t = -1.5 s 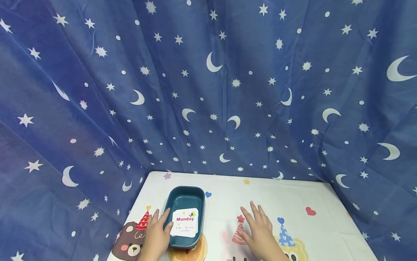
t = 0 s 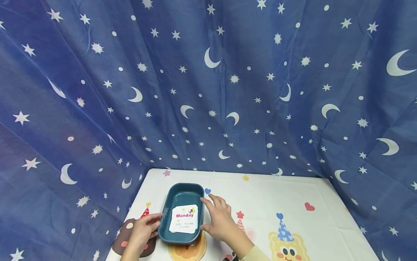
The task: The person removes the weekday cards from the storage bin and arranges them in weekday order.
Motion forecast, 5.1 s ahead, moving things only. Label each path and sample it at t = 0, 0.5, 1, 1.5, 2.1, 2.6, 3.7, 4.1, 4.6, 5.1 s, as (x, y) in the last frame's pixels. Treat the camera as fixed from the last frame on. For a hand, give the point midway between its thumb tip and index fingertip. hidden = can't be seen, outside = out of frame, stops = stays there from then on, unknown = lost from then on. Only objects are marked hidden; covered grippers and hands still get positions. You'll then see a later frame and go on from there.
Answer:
white Monday card: (184, 219) (184, 219) (184, 219) (184, 219) (180, 218) (179, 219) (179, 220) (181, 219) (182, 214) (183, 211)
right hand: (200, 212) (188, 214) (181, 214) (176, 215) (182, 215) (180, 218) (181, 213) (183, 211) (182, 204) (184, 201)

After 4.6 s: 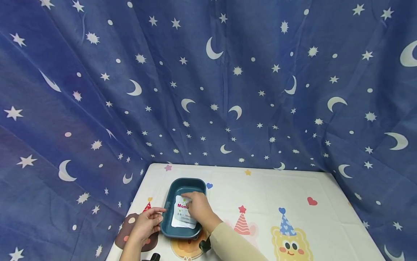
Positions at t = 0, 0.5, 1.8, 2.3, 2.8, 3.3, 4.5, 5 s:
white Monday card: (184, 210) (185, 207) (212, 196) (219, 199) (221, 200) stops
right hand: (184, 199) (185, 197) (213, 186) (219, 189) (221, 191) (221, 192) (221, 193) (226, 188)

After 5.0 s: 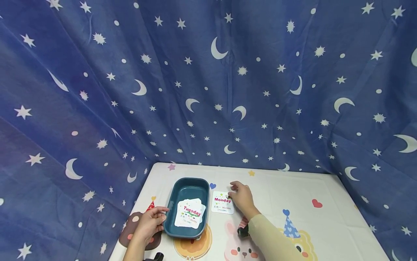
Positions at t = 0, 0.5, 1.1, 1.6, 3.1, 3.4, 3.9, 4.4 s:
right hand: (229, 188) (230, 184) (223, 184) (212, 185) (188, 202) (185, 204) (183, 210) (188, 211)

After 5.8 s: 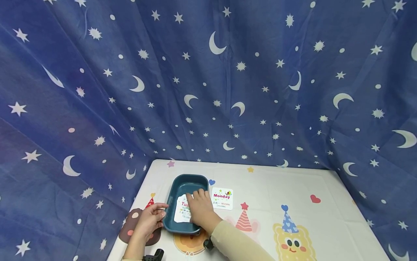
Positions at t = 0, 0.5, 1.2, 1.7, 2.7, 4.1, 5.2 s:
white Tuesday card: (185, 209) (185, 208) (186, 206) (187, 209) (189, 205) (213, 198) (239, 200)
right hand: (188, 207) (188, 206) (189, 201) (189, 202) (191, 194) (216, 188) (241, 190)

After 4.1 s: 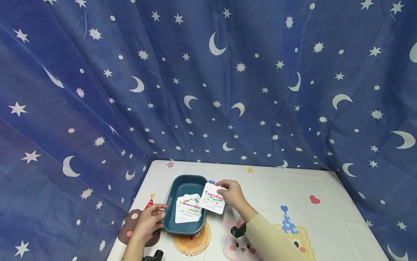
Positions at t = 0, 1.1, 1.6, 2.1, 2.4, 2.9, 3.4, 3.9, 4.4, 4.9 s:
white Tuesday card: (213, 199) (238, 200) (244, 201) stops
right hand: (216, 189) (240, 191) (245, 193) (245, 193) (245, 193) (245, 194) (245, 193) (245, 193) (247, 191) (248, 187)

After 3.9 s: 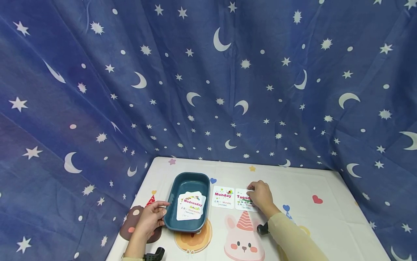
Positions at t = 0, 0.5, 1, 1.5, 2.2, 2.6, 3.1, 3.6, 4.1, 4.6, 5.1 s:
right hand: (247, 192) (249, 189) (250, 186) (248, 181) (238, 182) (229, 183) (220, 185) (210, 189) (200, 193) (192, 196) (189, 196)

